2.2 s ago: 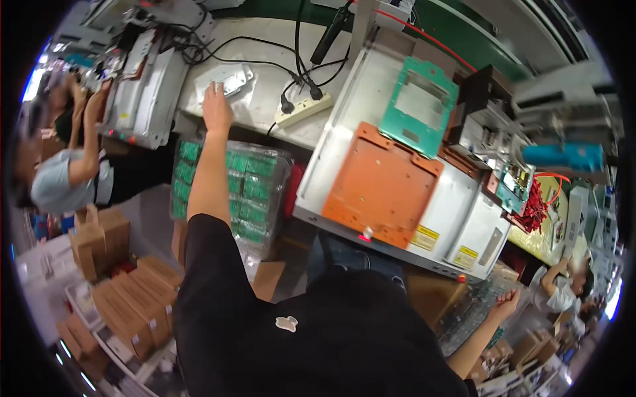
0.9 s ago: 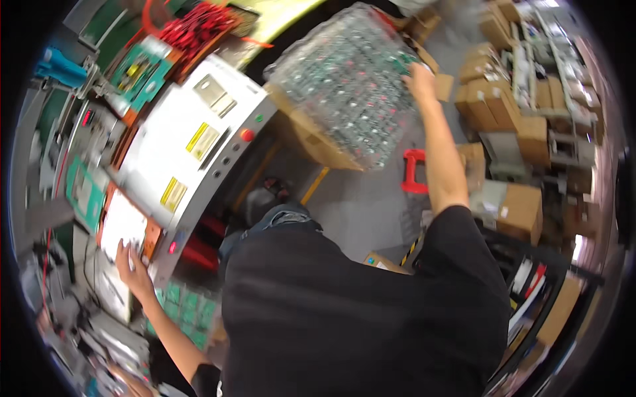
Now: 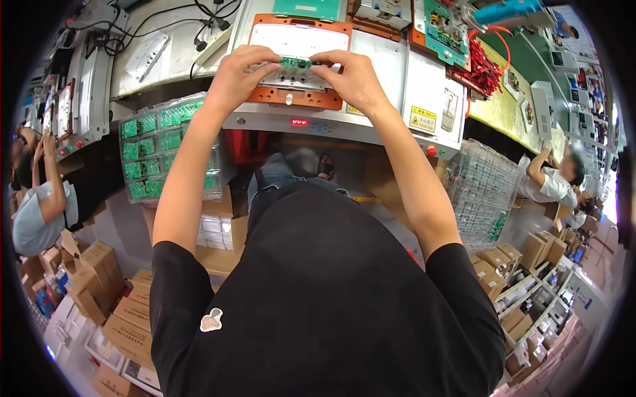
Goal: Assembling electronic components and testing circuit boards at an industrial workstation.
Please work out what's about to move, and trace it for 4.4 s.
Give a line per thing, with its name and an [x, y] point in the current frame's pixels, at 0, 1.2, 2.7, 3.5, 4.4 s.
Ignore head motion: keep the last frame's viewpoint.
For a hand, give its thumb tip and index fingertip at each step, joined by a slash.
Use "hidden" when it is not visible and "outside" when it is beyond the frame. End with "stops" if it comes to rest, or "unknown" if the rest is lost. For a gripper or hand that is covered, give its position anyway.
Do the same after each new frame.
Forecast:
small green circuit board: [295, 63] [311, 74] stops
green hinged fixture lid: [306, 6] outside [307, 52] stops
yellow power circuit board: hidden hidden [149, 151] [280, 82] [301, 68]
left hand: [274, 66]/[276, 55] [332, 109]/[327, 98] [167, 151]/[151, 146] [297, 70]/[309, 54] [279, 93]/[275, 77]
right hand: [314, 70]/[313, 60] outside [377, 148]/[360, 151] [327, 115]/[318, 86] [313, 94]/[313, 74]

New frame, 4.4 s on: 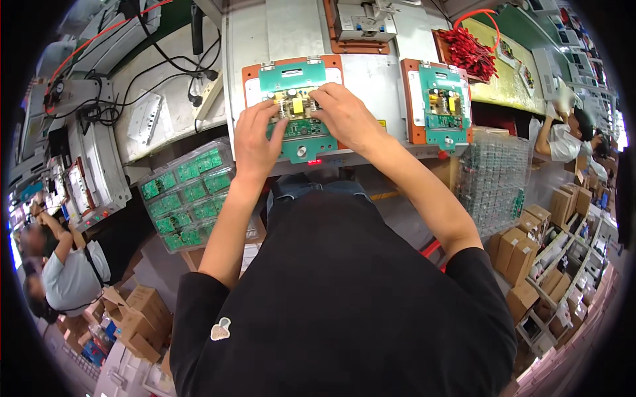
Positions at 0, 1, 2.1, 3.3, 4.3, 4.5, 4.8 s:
yellow power circuit board: [296, 104] [278, 20] stops
green hinged fixture lid: [444, 105] [444, 105] [398, 88] [433, 31] stops
white housing with circuit boards: [445, 103] [445, 103] [445, 103] [366, 85] [375, 134] [371, 112] [355, 99]
short red wire: hidden hidden hidden hidden [432, 18] [487, 8] [422, 102]
left hand: [283, 120]/[275, 107] [222, 170]/[205, 151] [378, 122]/[379, 108] [379, 55]/[386, 40] [346, 151]/[323, 127] [365, 136]/[339, 107] [369, 132]/[337, 102]
right hand: [315, 113]/[310, 94] [407, 156]/[405, 148] [434, 167]/[432, 162] [363, 56]/[358, 55] [433, 16]/[433, 12] [491, 16]/[485, 8] [430, 111]/[423, 102]

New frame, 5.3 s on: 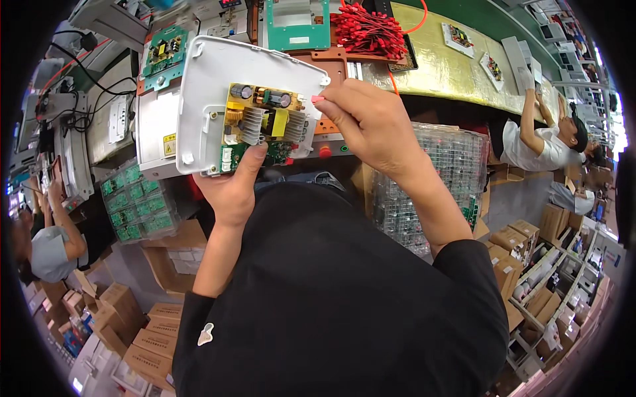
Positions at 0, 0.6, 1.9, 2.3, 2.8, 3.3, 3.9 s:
white housing with circuit boards: [254, 109] [240, 126] [482, 58] hidden hidden hidden hidden
short red wire: [317, 100] [295, 105] hidden hidden hidden hidden hidden
white plastic housing: [117, 119] [117, 119] [131, 113] [138, 114] [299, 123] [285, 74] [308, 92]
small green circuit board: hidden hidden hidden hidden hidden [449, 216] [464, 207]
left hand: [260, 145]/[222, 114] [260, 167]/[226, 138] [138, 123]/[132, 123] [143, 127]/[134, 120] [267, 149]/[295, 119] [266, 95]/[280, 75] [267, 122]/[277, 109]
right hand: [322, 107]/[327, 100] [305, 118]/[304, 106] [479, 115]/[477, 108] [481, 156]/[483, 147] [467, 188]/[468, 179] [454, 229]/[456, 225] [463, 218]/[463, 217]

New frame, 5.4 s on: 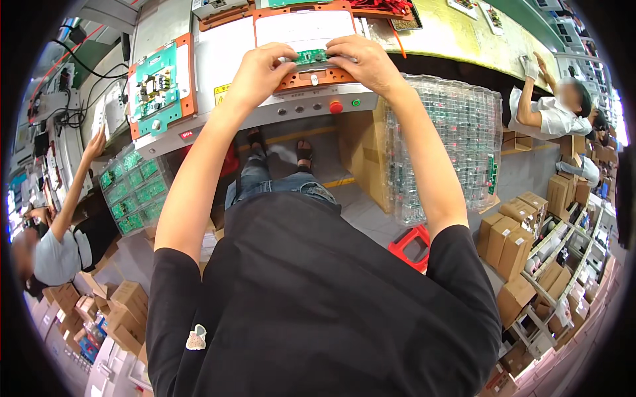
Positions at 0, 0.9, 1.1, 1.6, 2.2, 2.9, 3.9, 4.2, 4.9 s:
green hinged fixture lid: hidden outside [337, 36] [321, 36] outside stops
small green circuit board: [311, 57] outside stops
yellow power circuit board: hidden hidden hidden hidden [134, 177] [108, 175] [319, 44] outside outside
left hand: [293, 64]/[295, 55] [251, 124]/[255, 113] [277, 118]/[280, 106] [332, 80]/[334, 78] [148, 162]/[141, 162] [135, 164]/[142, 151] [298, 84]/[292, 64] [278, 81]/[273, 60] [323, 117]/[307, 93]
right hand: [332, 59]/[331, 49] outside [361, 80]/[356, 73] [365, 92]/[355, 75] [362, 143]/[347, 147] [191, 184]/[163, 179] [332, 77]/[332, 55] [342, 68]/[342, 45] [395, 111]/[390, 97]

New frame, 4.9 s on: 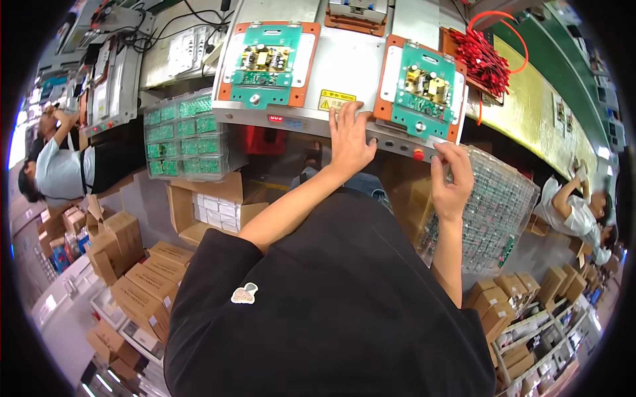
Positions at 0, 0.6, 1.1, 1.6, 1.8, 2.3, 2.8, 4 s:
white plastic housing: [266, 58] [266, 58] [266, 58] [293, 74] [260, 66] [291, 119] [299, 130] [339, 96]
small green circuit board: [259, 78] [259, 78] [259, 78] [259, 78] [235, 83] [278, 149] [299, 163] [368, 154]
green hinged fixture lid: [264, 63] [264, 63] [277, 45] outside stops
yellow power circuit board: [264, 59] [264, 59] [264, 59] [264, 59] [243, 64] [290, 120] [307, 132] [392, 120]
short red wire: hidden hidden hidden hidden hidden [469, 63] [471, 35] [385, 90]
left hand: [374, 139]/[370, 114] [268, 88]/[267, 83] [295, 81]/[296, 72] [225, 83]/[227, 77] [228, 124]/[225, 109] [255, 128]/[265, 106] [267, 144]/[267, 121] [339, 134]/[322, 94]
right hand: [437, 158]/[438, 146] [412, 141]/[407, 134] [367, 147]/[356, 141] [319, 56]/[317, 54] [296, 54]/[296, 48] [469, 67]/[469, 62] [475, 33]/[475, 30] [389, 97]/[392, 90]

